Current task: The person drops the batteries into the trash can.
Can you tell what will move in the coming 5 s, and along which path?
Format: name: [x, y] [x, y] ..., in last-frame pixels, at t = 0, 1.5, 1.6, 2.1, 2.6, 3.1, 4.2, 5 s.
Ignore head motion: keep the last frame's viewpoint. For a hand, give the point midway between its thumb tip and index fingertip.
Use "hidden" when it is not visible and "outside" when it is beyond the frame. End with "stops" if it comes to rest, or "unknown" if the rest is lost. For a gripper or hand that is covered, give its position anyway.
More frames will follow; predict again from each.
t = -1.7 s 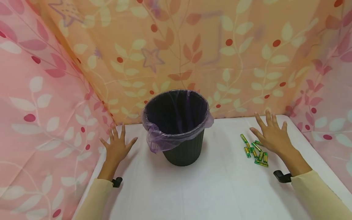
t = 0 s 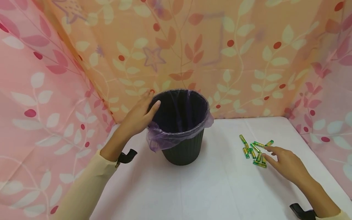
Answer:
green and gold battery: [263, 159] [263, 159] [263, 159] [263, 159] [264, 157] [264, 157] [268, 154] [255, 139]
left hand: [155, 96] [154, 105] [154, 105] [157, 106] stops
right hand: [264, 154] [268, 163] [268, 163] [268, 164] [266, 164] [266, 164] [272, 161] [260, 147]

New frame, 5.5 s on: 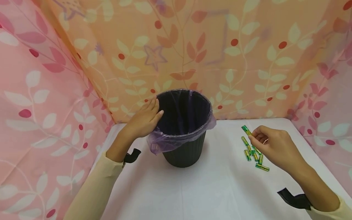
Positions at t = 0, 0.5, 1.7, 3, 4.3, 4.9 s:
green and gold battery: [247, 131] [232, 120] [199, 106] hidden hidden hidden
right hand: [252, 140] [237, 130] [204, 113] [189, 110] [214, 127] [225, 136]

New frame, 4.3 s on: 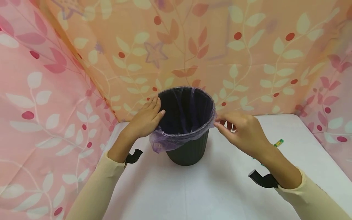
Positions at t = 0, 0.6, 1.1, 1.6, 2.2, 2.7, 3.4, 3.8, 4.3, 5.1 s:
right hand: [216, 126] [228, 135] [239, 136] [247, 136] [250, 146] [251, 150] [253, 156] [253, 158] stops

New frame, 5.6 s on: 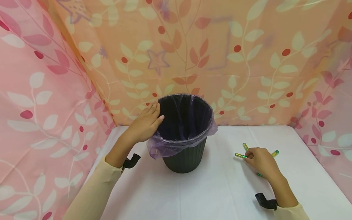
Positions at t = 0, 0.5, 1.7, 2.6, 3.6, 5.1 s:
green and gold battery: [241, 156] [238, 147] [231, 113] [201, 109] hidden hidden
right hand: [246, 161] [242, 150] [239, 117] [205, 108] [207, 110] [246, 137]

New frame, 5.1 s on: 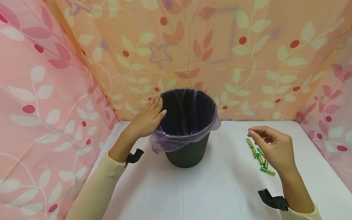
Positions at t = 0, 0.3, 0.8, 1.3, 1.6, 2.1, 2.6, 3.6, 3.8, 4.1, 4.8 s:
right hand: [250, 133] [257, 132] [262, 134] [261, 139] [257, 146] [257, 155] [258, 157] [257, 158] [257, 159] [257, 159] [256, 153]

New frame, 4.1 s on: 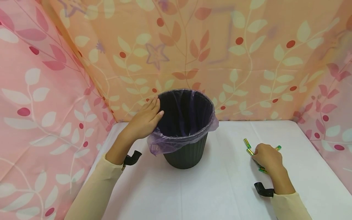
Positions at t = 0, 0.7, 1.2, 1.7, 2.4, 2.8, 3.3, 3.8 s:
green and gold battery: [251, 153] [250, 147] [247, 141] [244, 133] [237, 121] [230, 116] [213, 110] [202, 110]
right hand: [256, 159] [254, 153] [250, 145] [247, 137] [241, 125] [234, 121] [218, 114] [207, 113]

